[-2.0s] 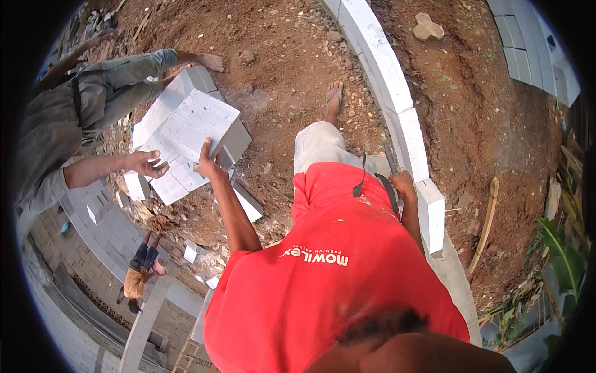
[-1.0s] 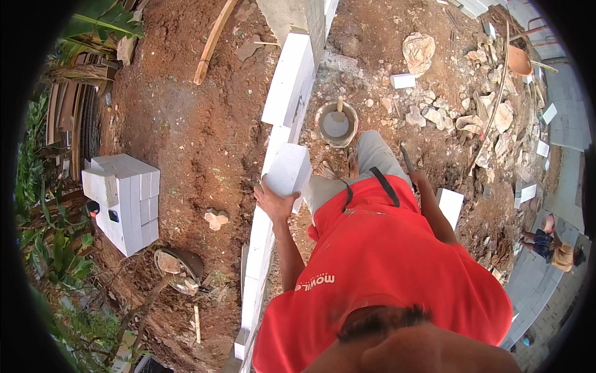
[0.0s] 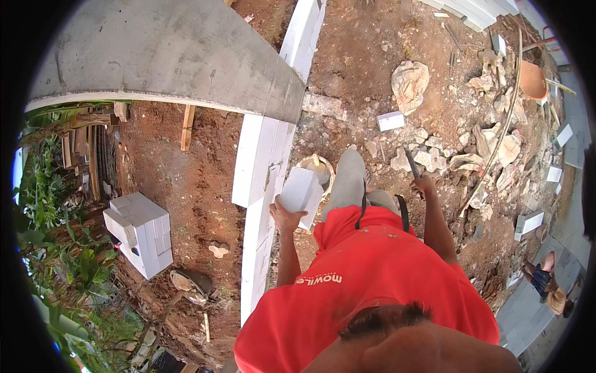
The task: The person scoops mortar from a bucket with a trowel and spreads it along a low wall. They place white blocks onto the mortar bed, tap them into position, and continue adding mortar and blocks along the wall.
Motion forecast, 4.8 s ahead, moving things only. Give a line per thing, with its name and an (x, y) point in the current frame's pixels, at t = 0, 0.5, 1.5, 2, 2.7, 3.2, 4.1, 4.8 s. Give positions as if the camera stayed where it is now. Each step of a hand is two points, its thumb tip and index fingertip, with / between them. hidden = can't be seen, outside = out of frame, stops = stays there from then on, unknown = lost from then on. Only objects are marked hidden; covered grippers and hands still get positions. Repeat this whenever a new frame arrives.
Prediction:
white cut concrete block: (301, 194) (313, 126) (326, 99) (323, 109) (317, 122) (311, 126) stops
metal claw hammer: (413, 166) (411, 101) (363, 81) (349, 102) (360, 117) stops
mortar bucket: (318, 173) (318, 173) (318, 173) (318, 173) (318, 173) (318, 173) (313, 173) (341, 146)
left hand: (304, 215)/(275, 197) (321, 151)/(288, 141) (344, 113)/(316, 124) (337, 120)/(316, 122) (323, 130)/(303, 128) (316, 138)/(306, 136) (306, 188)/(309, 187) (337, 156)/(341, 156)
right hand: (409, 184)/(409, 185) (412, 124)/(418, 120) (385, 92)/(384, 93) (366, 106)/(366, 101) (349, 110)/(346, 109) (344, 113)/(341, 112) (342, 121)/(340, 122) (335, 125)/(337, 123)

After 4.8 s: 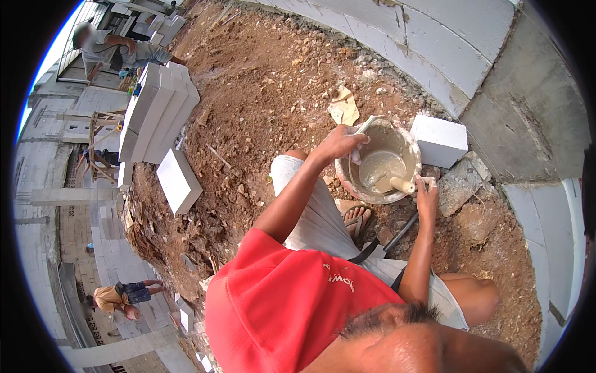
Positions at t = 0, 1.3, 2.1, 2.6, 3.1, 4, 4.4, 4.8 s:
mortar bucket: (378, 160) (404, 199) (473, 217) (468, 204) stops
wooden-handled trowel: (395, 183) (429, 216) (464, 245) (527, 263) hidden hidden hidden (492, 239)
left hand: (364, 140)/(359, 148) (424, 176)/(409, 179) (492, 179)/(486, 187) (475, 166)/(473, 167) (471, 165)/(470, 168) (470, 166)/(469, 168) (471, 165)/(470, 168) (480, 179)/(470, 176)
right hand: (418, 178)/(419, 184) (431, 231)/(436, 225) (449, 277)/(450, 266) (506, 294)/(507, 280) (572, 261)/(576, 257) (566, 286)/(570, 285) (564, 273)/(571, 272) (482, 272)/(488, 264)

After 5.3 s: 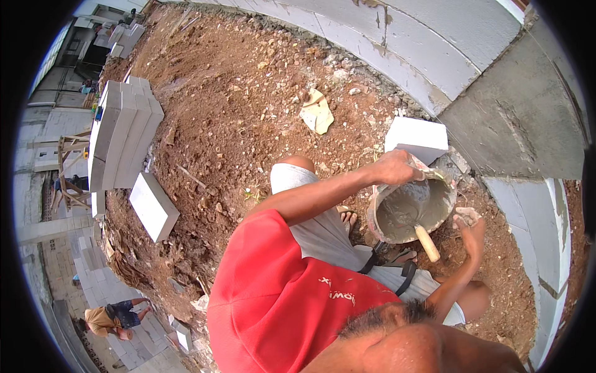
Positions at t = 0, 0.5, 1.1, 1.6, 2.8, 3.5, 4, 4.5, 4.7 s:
white cut concrete block: (417, 140) (417, 141) (426, 155) (459, 184) (440, 191) (445, 193) stops
mortar bucket: (412, 205) (330, 149) (318, 107) (314, 111) (340, 115) (343, 122) (351, 118) (353, 111) (349, 112)
wooden-handled trowel: (420, 231) (420, 231) (420, 231) (420, 231) (420, 231) (350, 134) (374, 120) (352, 131) (348, 133)
left hand: (422, 175)/(403, 180) (307, 118)/(307, 127) (278, 103)/(284, 100) (279, 109)/(283, 109) (307, 110)/(307, 106) (314, 116)/(313, 109) (326, 103)/(328, 97) (326, 95)/(327, 90) (317, 98)/(318, 93)
right hand: (456, 217)/(458, 208) (408, 143)/(413, 109) (429, 183)/(455, 174) (437, 207)/(464, 214) (441, 204)/(464, 208) (360, 142)/(369, 144) (386, 136)/(399, 132) (364, 151)/(369, 143) (365, 149)/(364, 147)

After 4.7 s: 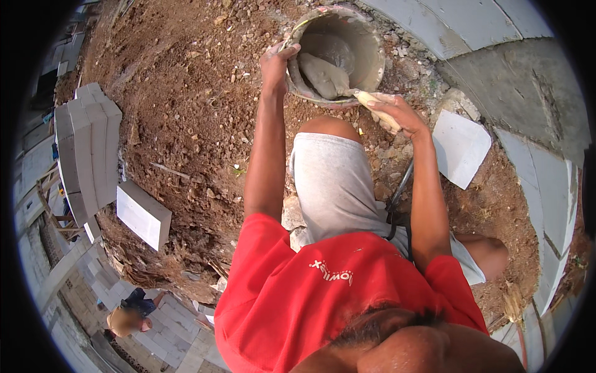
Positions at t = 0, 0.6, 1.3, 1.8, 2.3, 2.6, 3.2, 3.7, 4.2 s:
white cut concrete block: (461, 147) (461, 147) (461, 147) (461, 147) (461, 147) (461, 147) (467, 157) (523, 220) hidden
mortar bucket: (335, 57) (293, 57) (286, 51) (283, 52) (293, 55) (283, 53) (305, 54) stops
wooden-handled trowel: (346, 90) (385, 83) (479, 189) (481, 189) (473, 156) (343, 63) stops
left hand: (296, 47)/(295, 42) (255, 63)/(261, 60) (245, 63)/(253, 61) (246, 62)/(249, 68) (249, 63)/(250, 68) (247, 68)/(249, 70) (307, 24)/(301, 23) (461, 106)/(438, 104) (572, 275)/(551, 271)
right hand: (367, 104)/(363, 99) (405, 116)/(398, 102) (446, 207)/(461, 201) (445, 206)/(462, 199) (440, 186)/(452, 174) (377, 107)/(390, 102) (425, 156)/(445, 167) (453, 223)/(473, 226) unknown

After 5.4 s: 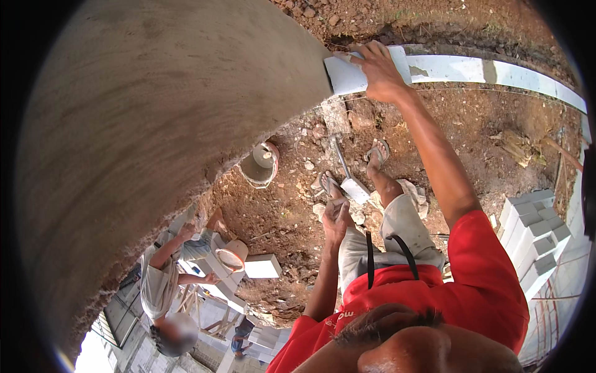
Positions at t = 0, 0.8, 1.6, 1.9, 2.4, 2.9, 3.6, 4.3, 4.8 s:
white cut concrete block: (365, 71) (389, 75) (372, 69) (366, 64) (330, 38) (333, 44) (367, 70) (375, 74) (378, 74)
metal claw hammer: (341, 157) (341, 157) (341, 157) (341, 157) (332, 147) (329, 148) (395, 160) (425, 119) (437, 110)
left hand: (346, 203)/(345, 201) (362, 95)/(359, 50) (356, 91)/(355, 47) (354, 92)/(361, 43) (338, 76)/(337, 57) (352, 82)/(342, 47) (396, 63)/(368, 37) (395, 68)/(372, 50) (397, 68)/(372, 48)
right hand: (377, 80)/(348, 55) (423, 78)/(427, 51) (406, 161)/(410, 159) (348, 162)/(350, 161) (335, 160)/(342, 157) (330, 162)/(338, 159) (387, 167)/(383, 165) (425, 120)/(414, 128) (433, 113)/(425, 120)

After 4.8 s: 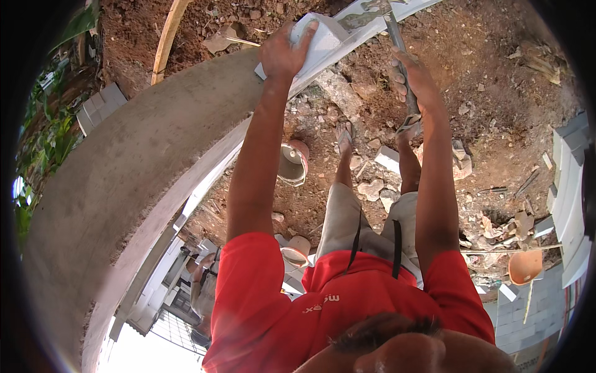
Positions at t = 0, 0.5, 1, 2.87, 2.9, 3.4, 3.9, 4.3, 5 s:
white cut concrete block: (312, 43) (311, 44) (308, 47) (320, 60) (320, 60) (313, 53) (311, 46) stops
metal claw hammer: (398, 45) (394, 41) (435, 64) (313, 4) (316, 2) outside (287, 19) (288, 28) (295, 18)
left hand: (317, 27)/(294, 22) (320, 26)/(298, 25) (325, 26)/(300, 22) (293, 67)/(303, 72) (291, 67)/(302, 72) (289, 57)/(305, 75) (311, 30)/(325, 61) stops
right hand: (396, 50)/(393, 63) (384, 56)/(385, 70) (440, 83)/(449, 94) (367, 24)/(377, 31) (369, 20)/(377, 26) (390, 12)/(401, 17) outside outside outside

